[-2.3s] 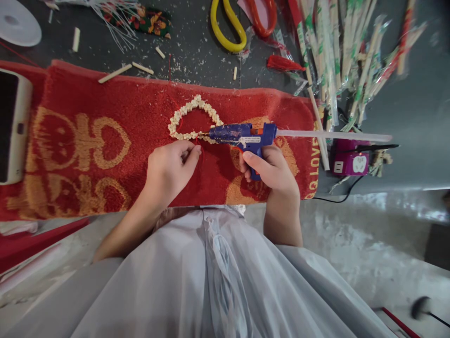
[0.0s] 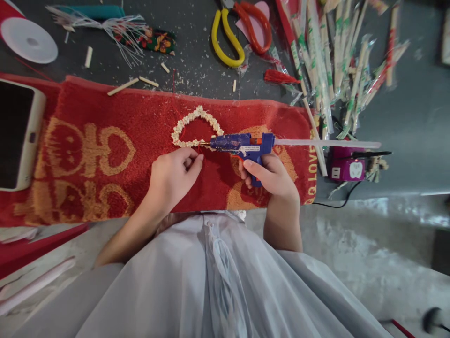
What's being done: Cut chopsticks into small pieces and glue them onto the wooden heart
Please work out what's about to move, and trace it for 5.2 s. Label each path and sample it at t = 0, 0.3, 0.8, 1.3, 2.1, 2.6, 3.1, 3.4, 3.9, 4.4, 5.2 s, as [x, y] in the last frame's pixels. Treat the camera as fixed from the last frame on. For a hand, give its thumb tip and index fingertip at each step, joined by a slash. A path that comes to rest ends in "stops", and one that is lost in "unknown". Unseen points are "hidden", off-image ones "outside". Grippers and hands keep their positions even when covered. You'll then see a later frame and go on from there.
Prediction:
blue hot glue gun: [248, 146] [247, 146] [248, 144] [248, 144] [247, 144] [246, 147] [246, 146] [246, 145] [248, 144] [248, 144] [271, 149]
right hand: [242, 161]/[242, 175] [240, 161]/[241, 175] [241, 160]/[242, 174] [241, 160]/[242, 174] [240, 160]/[242, 174] [240, 163]/[240, 175] [239, 162]/[241, 176] [238, 162]/[242, 177] [240, 160]/[243, 174] [240, 160]/[242, 175] [278, 163]/[253, 169]

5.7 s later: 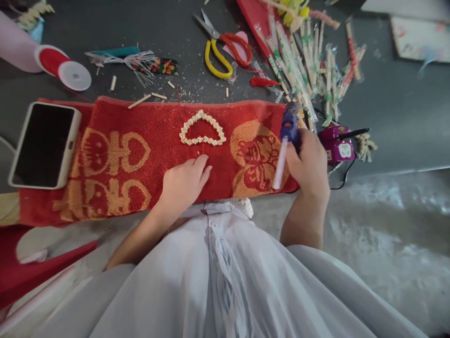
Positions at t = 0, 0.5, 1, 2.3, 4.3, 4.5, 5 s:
blue hot glue gun: [290, 125] [272, 132] [274, 132] [274, 132] hidden [328, 113] [251, 137]
left hand: [207, 169]/[204, 161] [197, 166]/[195, 156] [189, 157]/[189, 141] [190, 158]/[190, 140] [189, 157]/[185, 141] [189, 158]/[187, 143] [196, 166]/[203, 159]
right hand: [285, 143]/[287, 134] [271, 149]/[272, 136] [218, 161]/[211, 153] [210, 163]/[203, 149] unknown

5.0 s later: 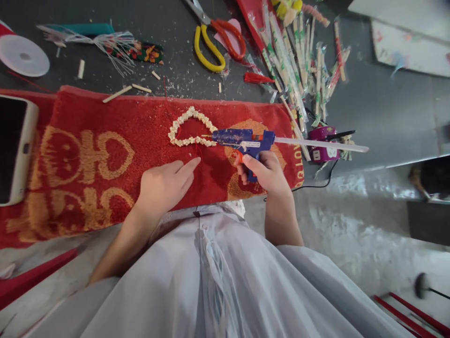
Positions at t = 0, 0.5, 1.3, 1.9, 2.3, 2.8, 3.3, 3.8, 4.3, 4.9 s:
blue hot glue gun: [249, 141] [239, 141] [239, 141] [237, 140] [238, 140] [240, 138] [238, 139] [238, 140] [240, 139] [264, 125]
right hand: [241, 155]/[237, 167] [232, 155]/[234, 170] [233, 154]/[234, 168] [232, 153]/[233, 168] [232, 153]/[233, 168] [233, 151]/[234, 166] [232, 152]/[234, 168] [233, 153]/[234, 168] [233, 153]/[234, 168] [261, 143]/[251, 154]

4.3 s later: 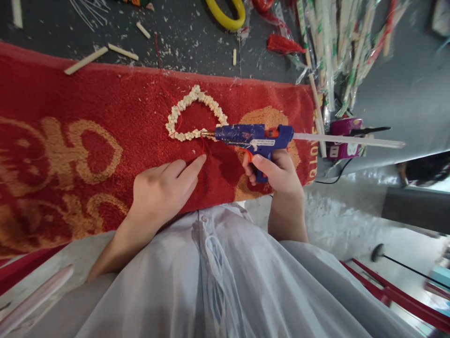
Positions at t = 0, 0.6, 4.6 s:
blue hot glue gun: [260, 138] [296, 123] [240, 170]
left hand: [188, 171]/[201, 158] [188, 170]/[202, 160] [158, 167]/[163, 163]
right hand: [249, 156]/[245, 169] [287, 146]/[269, 155] [223, 190]/[230, 187]

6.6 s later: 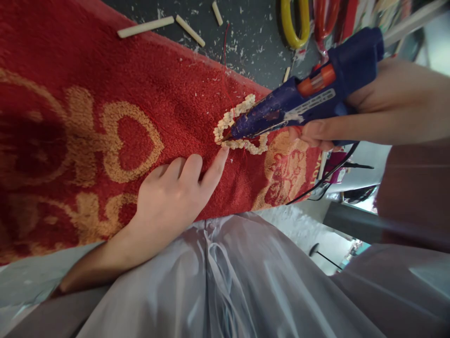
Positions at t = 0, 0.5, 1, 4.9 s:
left hand: [199, 174]/[224, 152] [200, 174]/[224, 153] [199, 173]/[224, 152] [200, 148]/[202, 117]

